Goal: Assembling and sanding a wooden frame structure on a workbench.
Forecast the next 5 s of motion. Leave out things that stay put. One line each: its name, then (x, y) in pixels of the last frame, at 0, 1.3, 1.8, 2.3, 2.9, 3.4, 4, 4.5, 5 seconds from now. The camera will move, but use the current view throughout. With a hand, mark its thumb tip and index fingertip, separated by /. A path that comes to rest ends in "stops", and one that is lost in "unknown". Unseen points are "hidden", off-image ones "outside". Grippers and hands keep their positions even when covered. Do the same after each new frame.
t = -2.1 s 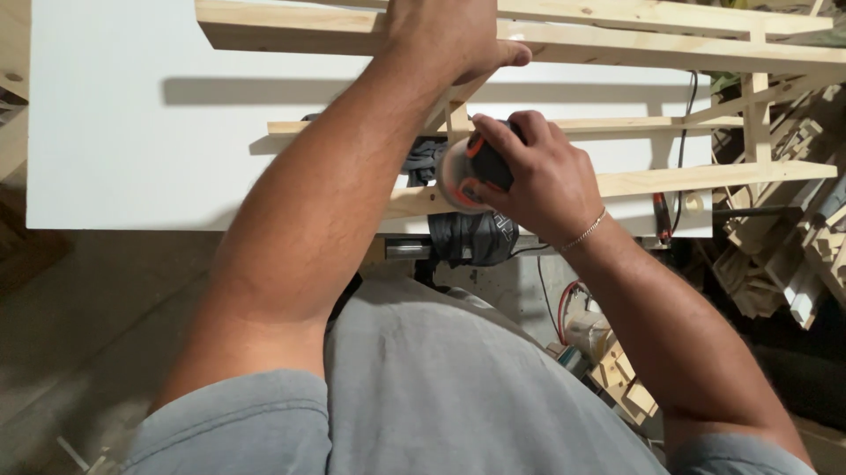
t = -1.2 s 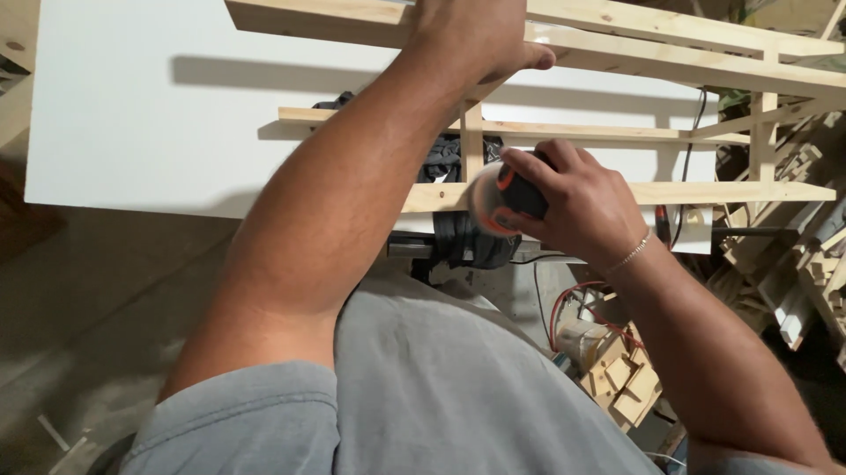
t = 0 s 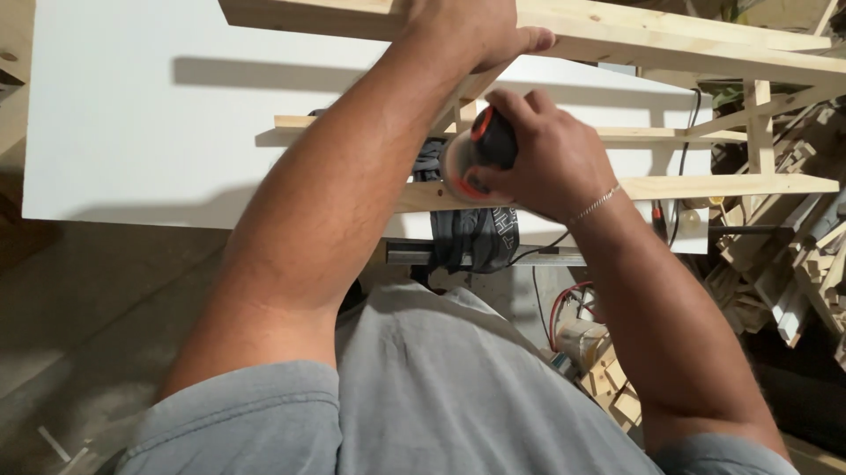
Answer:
black and orange orbital sander: (481, 158) (493, 149) (491, 143) (488, 150) (486, 148) (487, 141) (483, 145) (488, 130) (483, 139)
pine wooden frame: (558, 100) (565, 96) (569, 90) stops
left hand: (558, 38)/(488, 40) (556, 37)/(478, 58) (557, 31)/(486, 16) (556, 29)/(472, 40) (552, 31)/(476, 17) (554, 27)/(467, 45) (551, 23)/(468, 27) (551, 26)/(478, 17) (553, 25)/(479, 25)
right hand: (483, 177)/(492, 102) (495, 170)/(506, 90) (489, 166)/(497, 85) (487, 164)/(498, 90) (486, 167)/(494, 91) (491, 158)/(498, 81) (485, 163)/(493, 85) (491, 146)/(502, 67) (491, 161)/(497, 88)

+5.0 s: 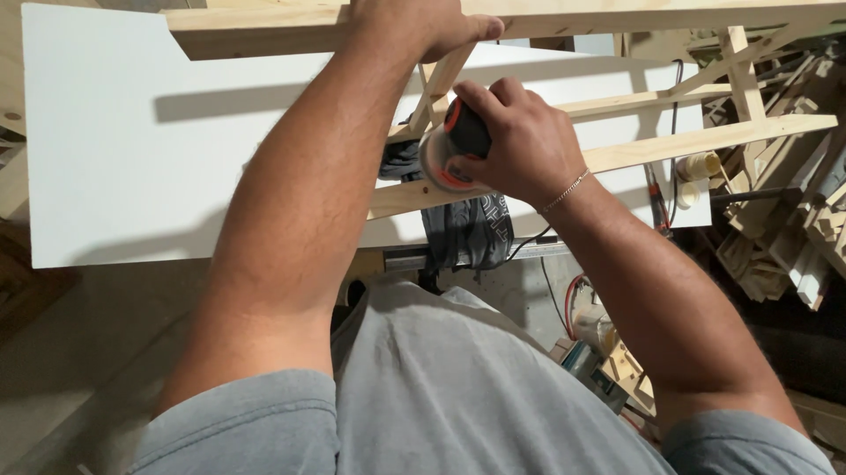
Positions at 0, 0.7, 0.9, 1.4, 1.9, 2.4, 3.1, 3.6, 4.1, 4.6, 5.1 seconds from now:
black and orange orbital sander: (456, 144) (457, 147) (458, 136) (461, 145) (485, 162) (478, 176) (473, 177) (515, 183) (466, 177) (512, 156) (703, 117)
pine wooden frame: (537, 82) (536, 83) (534, 82) (538, 83) (535, 83) (531, 85) (527, 86) (535, 86) (540, 78) (560, 86) (554, 68)
left hand: (508, 25)/(438, 34) (507, 25)/(436, 29) (504, 28)/(438, 31) (509, 26)/(438, 29) (501, 25)/(430, 28) (503, 30)/(434, 41) (503, 30)/(441, 30) (508, 26)/(443, 32) (510, 25)/(443, 18) (487, 23)/(403, 18) (444, 33)/(397, 11)
right hand: (467, 163)/(462, 93) (466, 166)/(462, 94) (459, 163)/(465, 85) (467, 168)/(464, 92) (482, 187)/(485, 106) (476, 201)/(476, 122) (480, 199)/(468, 127) (516, 203)/(522, 132) (463, 204)/(466, 129) (497, 169)/(517, 101) (679, 128)/(739, 78)

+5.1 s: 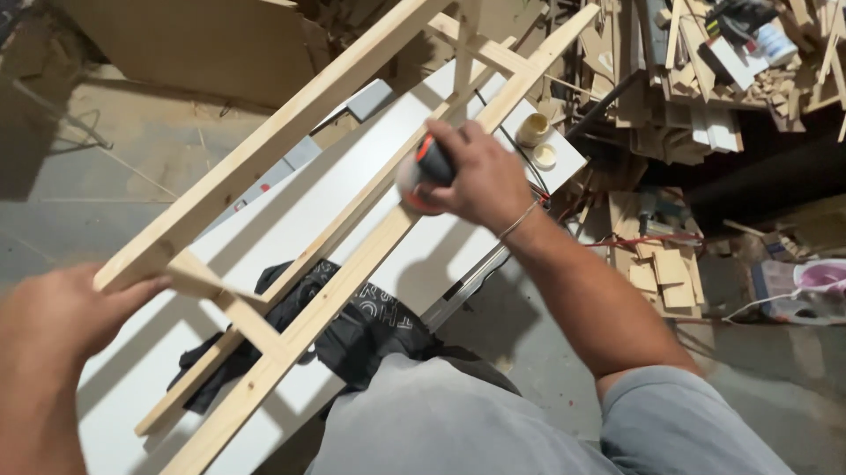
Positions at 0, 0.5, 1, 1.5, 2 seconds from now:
black and orange orbital sander: (428, 174) (555, 67) (513, 120) (349, 315) (227, 461)
pine wooden frame: (307, 198) (314, 196) (319, 197) (324, 198) (307, 223)
left hand: (166, 280)/(127, 282) (148, 292)/(116, 299) (153, 288)/(116, 306) (174, 258)/(122, 298) (172, 274)/(132, 287)
right hand: (417, 196)/(427, 126) (559, 64)/(582, 20) (499, 136)/(535, 85) (362, 351)/(313, 306) outside

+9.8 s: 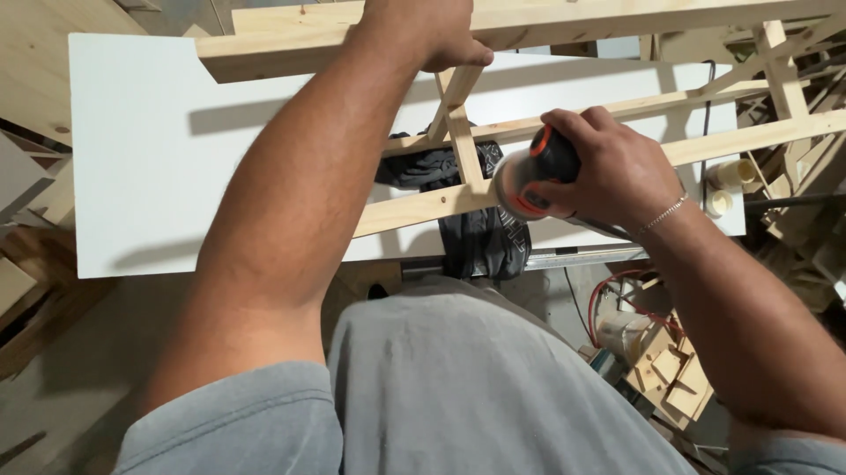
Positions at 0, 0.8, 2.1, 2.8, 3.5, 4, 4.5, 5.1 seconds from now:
black and orange orbital sander: (539, 175) (468, 223) (523, 238) (507, 219) (517, 216) stops
pine wooden frame: (562, 95) (575, 99) (583, 91) (586, 75) (592, 72) (576, 78) (575, 84) (565, 86)
red and black utility knife: hidden (690, 205) (690, 205) (690, 205) (690, 205) (690, 205) (671, 203) (687, 215)
left hand: (494, 60)/(448, 35) (468, 49)/(415, 26) (475, 43)/(426, 27) (483, 31)/(417, 28) (480, 55)/(426, 43) (477, 73)/(416, 59) (471, 71)/(419, 60) (474, 85)/(423, 64)
right hand: (541, 193)/(549, 126) (465, 263)/(456, 207) (514, 247)/(518, 213) (495, 214)/(503, 190) (503, 223)/(502, 197) (621, 214)/(628, 204) (669, 214)/(683, 211) (683, 227)/(686, 215)

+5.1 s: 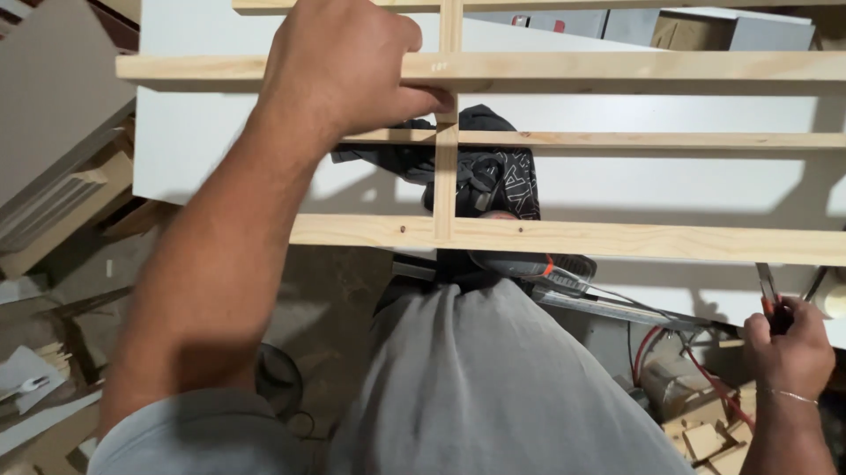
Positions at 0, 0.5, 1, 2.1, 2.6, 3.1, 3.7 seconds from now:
pine wooden frame: (575, 132) (533, 126) (485, 119) hidden (460, 127) (456, 128) (532, 127)
red and black utility knife: (773, 306) (497, 317) (436, 284) (415, 213) (418, 213) (421, 229) (471, 243)
right hand: (759, 320)/(775, 305) (496, 318)/(494, 269) (445, 290)/(435, 246) (451, 236)/(426, 203) (449, 239)/(431, 208) (421, 244)/(430, 197) (461, 247)/(468, 215)

